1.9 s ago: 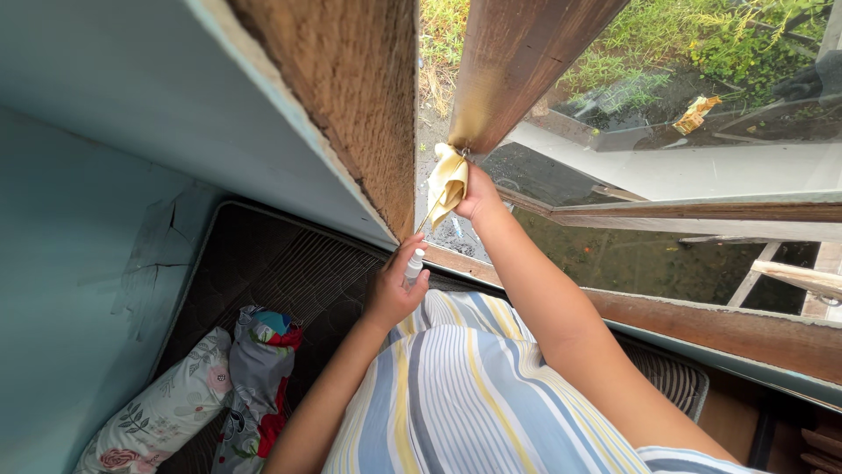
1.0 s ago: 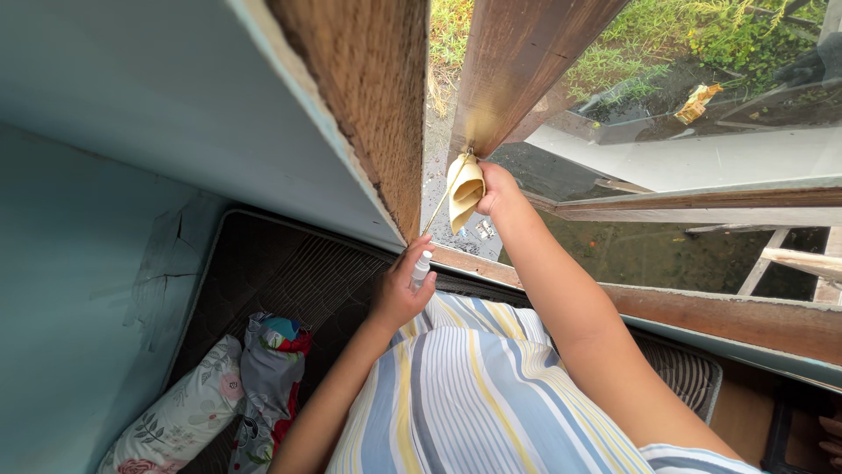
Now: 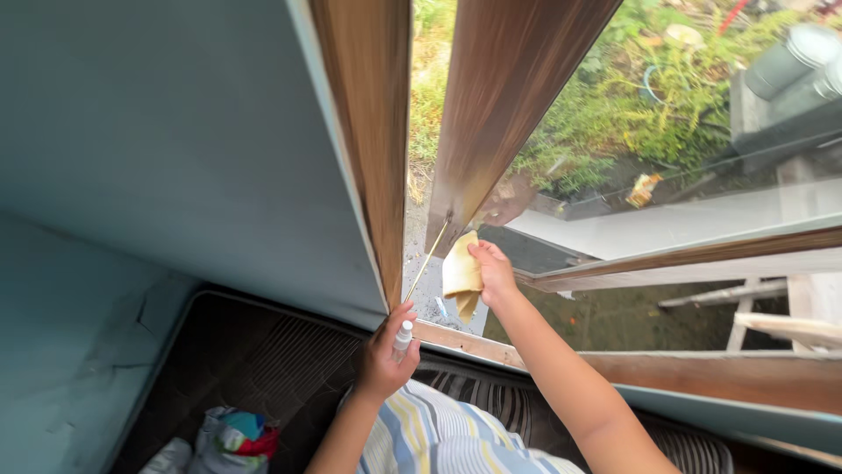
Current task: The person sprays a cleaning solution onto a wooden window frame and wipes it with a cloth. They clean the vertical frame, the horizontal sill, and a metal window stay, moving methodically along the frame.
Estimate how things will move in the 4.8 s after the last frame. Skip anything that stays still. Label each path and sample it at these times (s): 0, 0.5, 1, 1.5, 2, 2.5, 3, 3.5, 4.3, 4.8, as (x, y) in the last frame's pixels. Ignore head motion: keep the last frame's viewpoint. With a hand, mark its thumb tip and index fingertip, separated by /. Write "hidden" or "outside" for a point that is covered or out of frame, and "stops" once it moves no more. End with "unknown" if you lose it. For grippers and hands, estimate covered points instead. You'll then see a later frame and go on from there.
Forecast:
yellow cleaning cloth: (462, 273) (488, 253) (497, 272) (485, 279) (450, 263) (445, 262) (446, 252) (449, 265) (442, 258) (435, 258)
small clear spray bottle: (403, 340) (428, 328) (431, 270) (428, 274) (424, 284) (425, 284) (427, 279) (426, 279) (423, 282) (422, 288)
left hand: (416, 342)/(410, 311) (444, 321)/(427, 304) (440, 275)/(421, 256) (437, 274)/(420, 258) (433, 287)/(415, 263) stops
right hand: (471, 243)/(471, 242) (508, 232)/(503, 226) (511, 260)/(513, 248) (497, 266)/(500, 254) (444, 244)/(437, 235) (444, 249)/(427, 229) (448, 238)/(436, 223) (449, 245)/(437, 236) (440, 239)/(432, 232) (442, 238)/(427, 232)

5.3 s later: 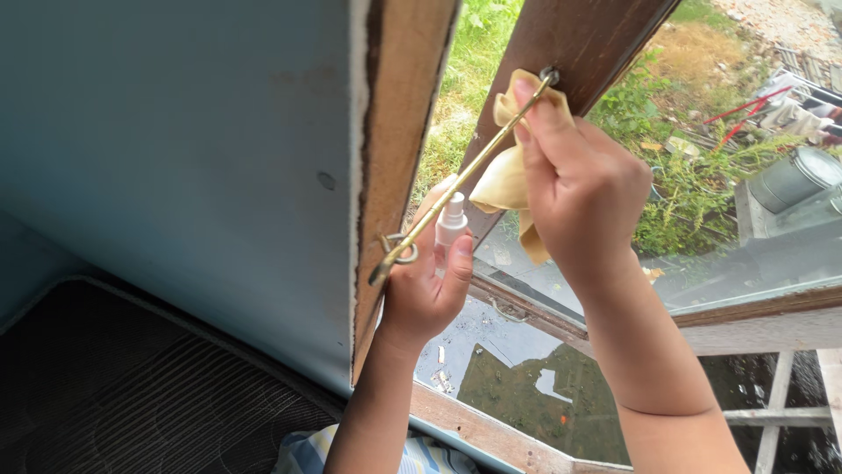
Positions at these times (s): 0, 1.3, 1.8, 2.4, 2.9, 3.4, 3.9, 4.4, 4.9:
yellow cleaning cloth: (509, 165) (542, 219) (537, 212) (556, 167) (538, 169) (563, 173) (565, 182) (557, 178) (551, 183)
small clear spray bottle: (450, 230) (426, 296) (412, 301) (421, 294) (439, 279) (451, 279) stops
left hand: (467, 238)/(450, 186) (442, 312)/(437, 260) (427, 320)/(426, 268) (429, 310)/(426, 260) (457, 299)/(437, 250) (465, 300)/(445, 249) stops
right hand: (523, 129)/(518, 94) (565, 194)/(570, 181) (554, 196)/(555, 182) (587, 143)/(585, 112) (556, 132)/(548, 96) (587, 133)/(584, 108) (583, 138)/(595, 113) (575, 142)/(585, 115) (577, 129)/(571, 124)

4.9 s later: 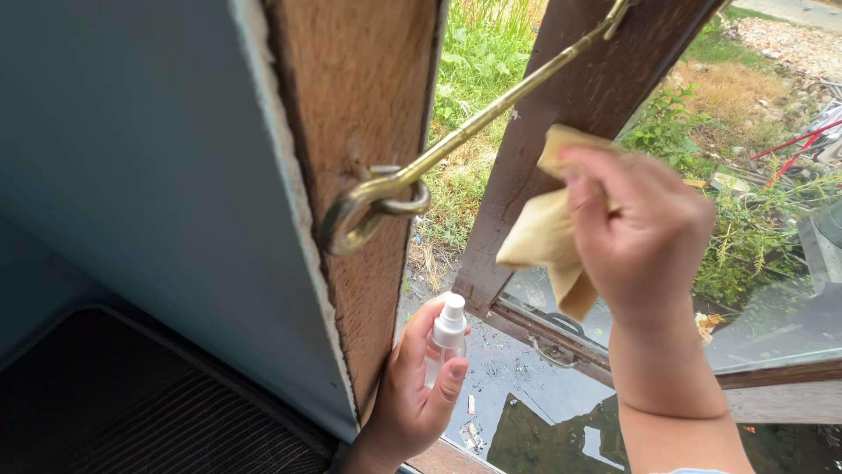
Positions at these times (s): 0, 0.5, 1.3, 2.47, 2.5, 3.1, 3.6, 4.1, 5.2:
yellow cleaning cloth: (550, 224) (543, 246) (510, 231) (487, 244) (484, 250) (467, 258) (503, 263) (554, 264) (513, 280)
right hand: (575, 161)/(567, 156) (561, 187)/(555, 176) (540, 187)/(539, 152) (513, 207)/(507, 176) (508, 212)/(501, 180) (487, 220)/(480, 191) (535, 229)/(533, 202) (593, 225)/(589, 208) (535, 245)/(529, 223)

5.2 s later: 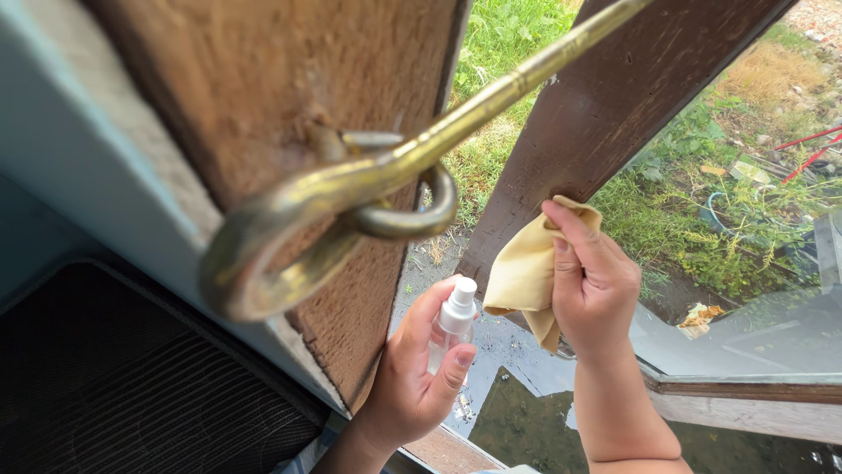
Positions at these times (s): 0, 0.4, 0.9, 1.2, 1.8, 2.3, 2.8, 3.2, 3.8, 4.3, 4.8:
yellow cleaning cloth: (530, 269) (539, 265) (525, 269) (515, 287) (506, 280) (492, 270) (457, 256) (478, 253) (502, 320) (503, 359) (515, 359)
small clear spray bottle: (453, 324) (452, 324) (450, 325) (448, 324) (447, 325) (447, 324) (447, 324) (451, 325) (434, 329) (473, 344) (477, 343)
left hand: (473, 350)/(454, 284) (472, 350)/(454, 286) (468, 352)/(449, 287) (465, 351)/(446, 285) (465, 356)/(444, 289) (465, 354)/(444, 289) (465, 354)/(445, 289) (466, 353)/(447, 290) (474, 350)/(438, 286) (507, 363)/(493, 312) (514, 356)/(492, 305)
right hand: (558, 233)/(554, 209) (569, 230)/(566, 200) (556, 216)/(545, 202) (531, 233)/(526, 218) (522, 232)/(513, 218) (507, 222)/(497, 209) (488, 202)/(485, 192) (512, 209)/(501, 198) (519, 278)/(507, 266) (492, 317)/(498, 274) (517, 358)/(505, 336)

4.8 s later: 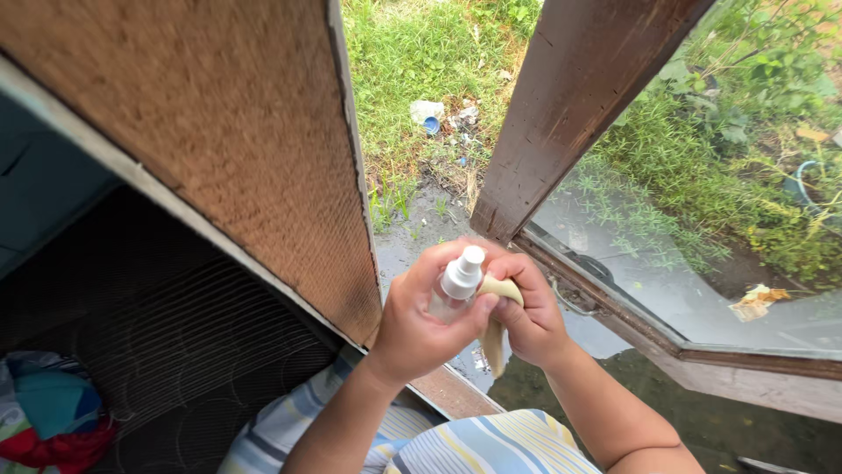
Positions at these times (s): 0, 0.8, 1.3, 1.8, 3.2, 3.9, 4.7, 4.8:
yellow cleaning cloth: (497, 305) (536, 225) (536, 239) (532, 256) (566, 208) (552, 215) (565, 211) (567, 204)
small clear spray bottle: (455, 284) (446, 264) stops
left hand: (493, 301)/(475, 246) (469, 284)/(439, 211) (470, 286)/(442, 214) (473, 289)/(449, 216) (469, 286)/(443, 214) stops
right hand: (504, 306)/(495, 283) (548, 187)/(541, 172) (532, 232)/(562, 209) (543, 216)/(515, 193) (562, 197)/(585, 171) (554, 197)/(570, 169) (585, 170)/(602, 143) (583, 167)/(598, 142)

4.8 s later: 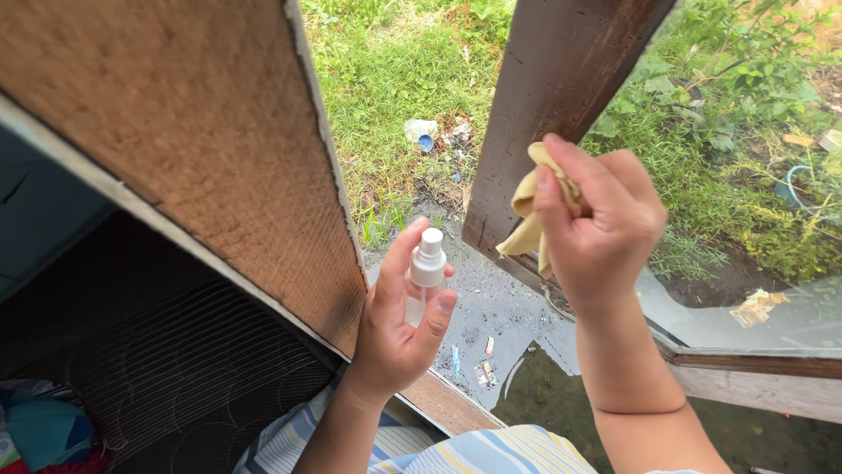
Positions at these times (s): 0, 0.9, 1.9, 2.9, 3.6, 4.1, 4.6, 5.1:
yellow cleaning cloth: (534, 208) (520, 283) (520, 238) (534, 229) (543, 202) (539, 186) (508, 183) (492, 203)
small clear spray bottle: (425, 274) (428, 282) (429, 283) (424, 282) (420, 284) (424, 281) (418, 271) (412, 284)
left hand: (454, 295)/(421, 226) (450, 300)/(428, 239) (450, 288)/(428, 239) (446, 289)/(422, 241) (445, 287)/(419, 240) (444, 288)/(422, 238) (439, 296)/(415, 238) (429, 308)/(415, 251)
right hand: (545, 173)/(555, 150) (506, 265)/(498, 234) (516, 237)/(527, 215) (532, 204)/(539, 183) (542, 183)/(550, 162) (530, 181)/(539, 158) (509, 170)/(520, 135) (487, 190)/(484, 169)

